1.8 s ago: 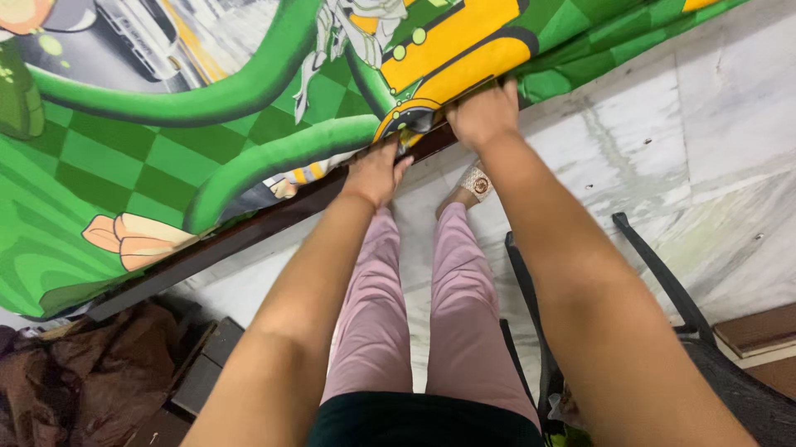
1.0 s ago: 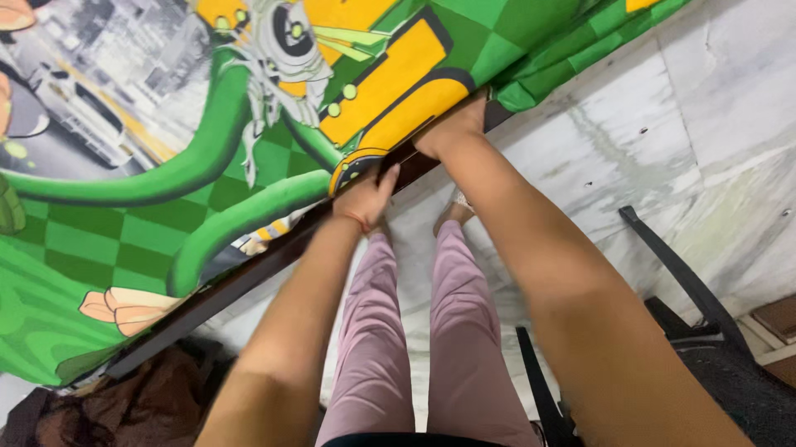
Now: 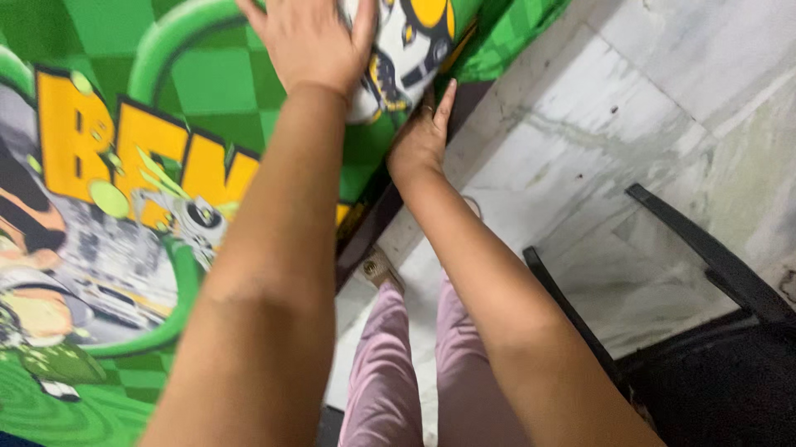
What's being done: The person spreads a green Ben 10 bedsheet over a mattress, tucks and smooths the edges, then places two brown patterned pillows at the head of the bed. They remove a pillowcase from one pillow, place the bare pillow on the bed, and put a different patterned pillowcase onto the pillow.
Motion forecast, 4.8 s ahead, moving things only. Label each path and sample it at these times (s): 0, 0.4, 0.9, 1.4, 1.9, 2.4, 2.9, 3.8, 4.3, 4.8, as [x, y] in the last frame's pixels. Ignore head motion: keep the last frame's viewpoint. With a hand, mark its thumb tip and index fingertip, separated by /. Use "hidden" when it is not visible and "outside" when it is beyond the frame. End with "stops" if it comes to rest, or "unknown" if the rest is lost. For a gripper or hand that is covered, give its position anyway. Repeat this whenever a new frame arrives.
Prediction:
green Ben 10 bedsheet: [149, 174] [145, 95] [170, 25] outside outside outside outside outside hidden hidden
right hand: [398, 139]/[413, 96] [372, 105]/[371, 64] [507, 17]/outside outside outside outside outside outside outside outside

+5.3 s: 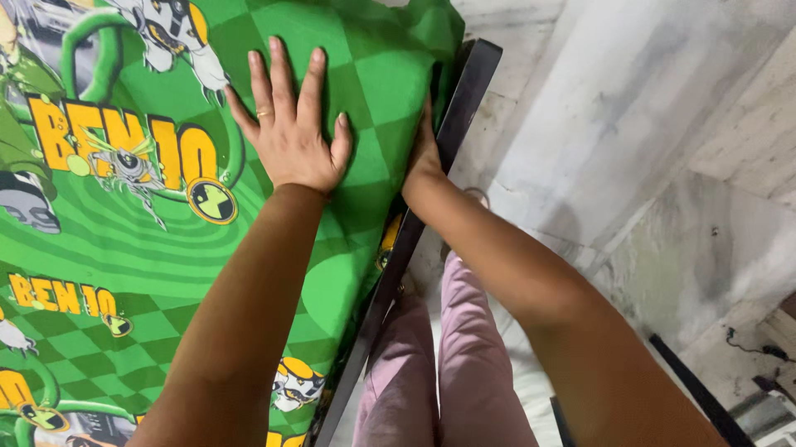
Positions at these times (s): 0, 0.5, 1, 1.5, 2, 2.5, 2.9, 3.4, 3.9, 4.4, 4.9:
green Ben 10 bedsheet: [137, 261] [120, 278] [101, 280] [123, 269] [94, 264] [80, 241] [25, 211] [45, 196] outside [32, 196] [39, 191]
left hand: [343, 111]/[317, 50] [341, 110]/[314, 68] [338, 108]/[311, 62] [344, 114]/[317, 52] [342, 120]/[321, 59] [345, 113]/[323, 47] [313, 17]/outside [303, 21]/[288, 37] [299, 19]/[292, 39] [322, 6]/[300, 32] [347, 6]/[314, 22]
right hand: [386, 165]/[380, 122] [353, 254]/[344, 220] [345, 324]/[338, 298] [385, 235]/[372, 212] [363, 16]/outside [375, 29]/outside [381, 14]/[390, 20] outside [345, 9]/[360, 22] [362, 37]/[380, 89] [428, 43]/[437, 85]

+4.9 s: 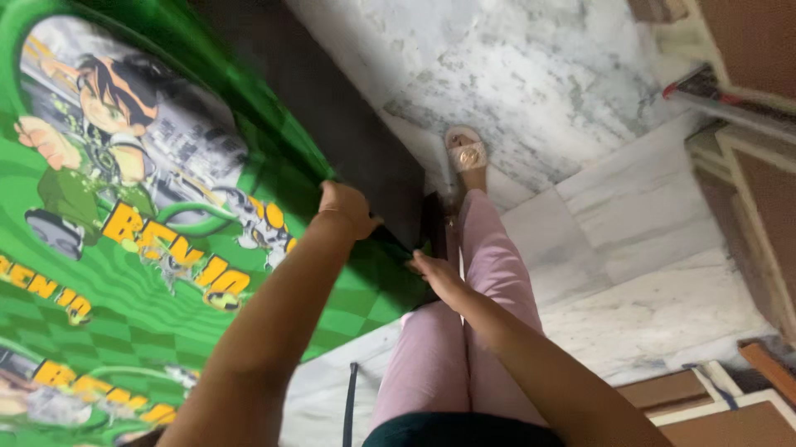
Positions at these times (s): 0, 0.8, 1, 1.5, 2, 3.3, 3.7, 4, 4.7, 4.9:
green Ben 10 bedsheet: [99, 261] [124, 264] [121, 273] [119, 263] [130, 290] outside outside outside outside outside
left hand: [383, 220]/[356, 202] [320, 216]/[324, 178] [320, 218]/[327, 172] [314, 211]/[328, 168] [319, 220]/[329, 176] [328, 231]/[327, 202] outside outside outside outside
right hand: [418, 249]/[411, 261] [394, 227]/[390, 234] [397, 220]/[375, 220] [316, 126]/[309, 156] [282, 79]/[273, 143] outside outside outside/[175, 3] outside outside

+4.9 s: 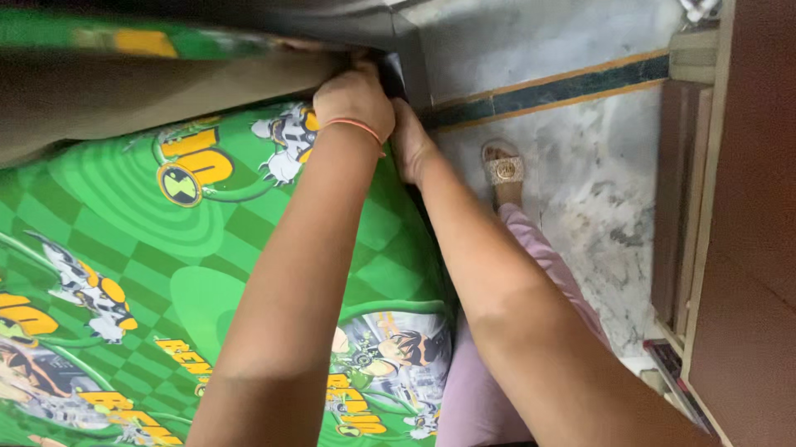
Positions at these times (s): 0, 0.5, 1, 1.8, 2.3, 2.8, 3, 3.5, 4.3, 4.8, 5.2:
green Ben 10 bedsheet: [162, 298] [191, 285] [232, 310] [232, 310] [232, 310] [252, 297] [245, 304] [237, 284] [223, 309] [226, 310] [168, 330]
left hand: [383, 105]/[360, 73] [392, 77]/[364, 74] [433, 261]/[429, 231] [446, 387]/[394, 342] [439, 378]/[391, 350] [461, 423]/[457, 419] [458, 429]/[450, 426] [444, 366]/[444, 362] [455, 389]/[439, 383] [456, 381]/[447, 377] [475, 431]/[466, 419]
right hand: [391, 98]/[362, 110] [417, 174]/[410, 167] [457, 209]/[426, 206] [468, 298]/[443, 283] [447, 334]/[436, 318] [439, 347]/[451, 339] [436, 340]/[446, 338] [416, 287]/[424, 277] [380, 157]/[404, 165] [363, 95]/[375, 109] [354, 292]/[363, 276]

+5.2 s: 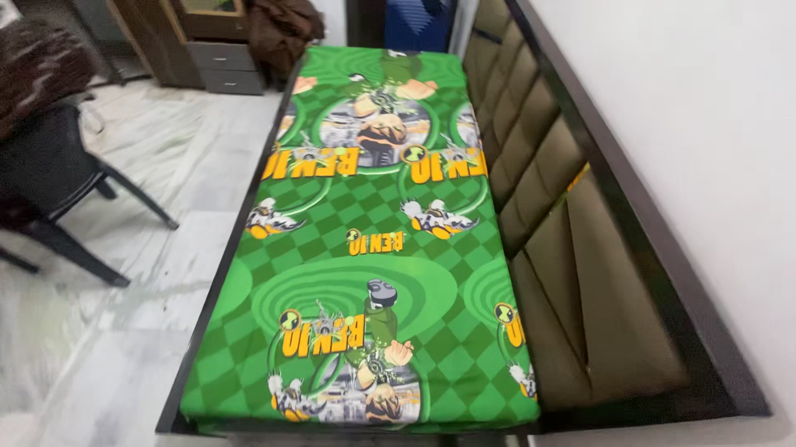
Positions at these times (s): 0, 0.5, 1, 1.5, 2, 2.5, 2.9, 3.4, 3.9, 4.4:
left hand: outside/[301, 439] outside outside outside outside outside/[37, 244] [104, 202]/[136, 197] [184, 127]/[195, 129] [231, 89]/[243, 92] [278, 89]/[292, 95]
right hand: [486, 398]/[485, 402] outside outside outside [177, 308]/[185, 281] [161, 288]/[181, 273] [205, 241]/[219, 236] [238, 181]/[245, 180] [251, 153]/[259, 156] [264, 130]/[279, 131]

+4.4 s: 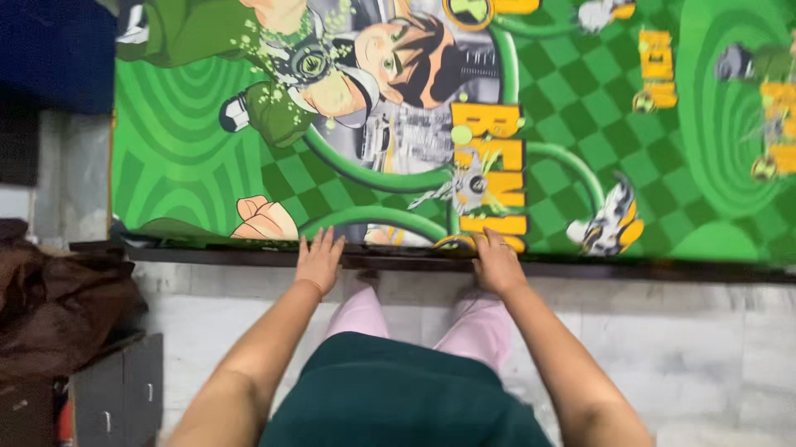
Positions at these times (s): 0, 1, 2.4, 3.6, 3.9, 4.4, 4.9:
left hand: [330, 263]/[338, 236] [337, 266]/[313, 230] outside outside outside outside outside
right hand: [475, 259]/[473, 234] [416, 254]/[442, 236] outside outside outside outside outside

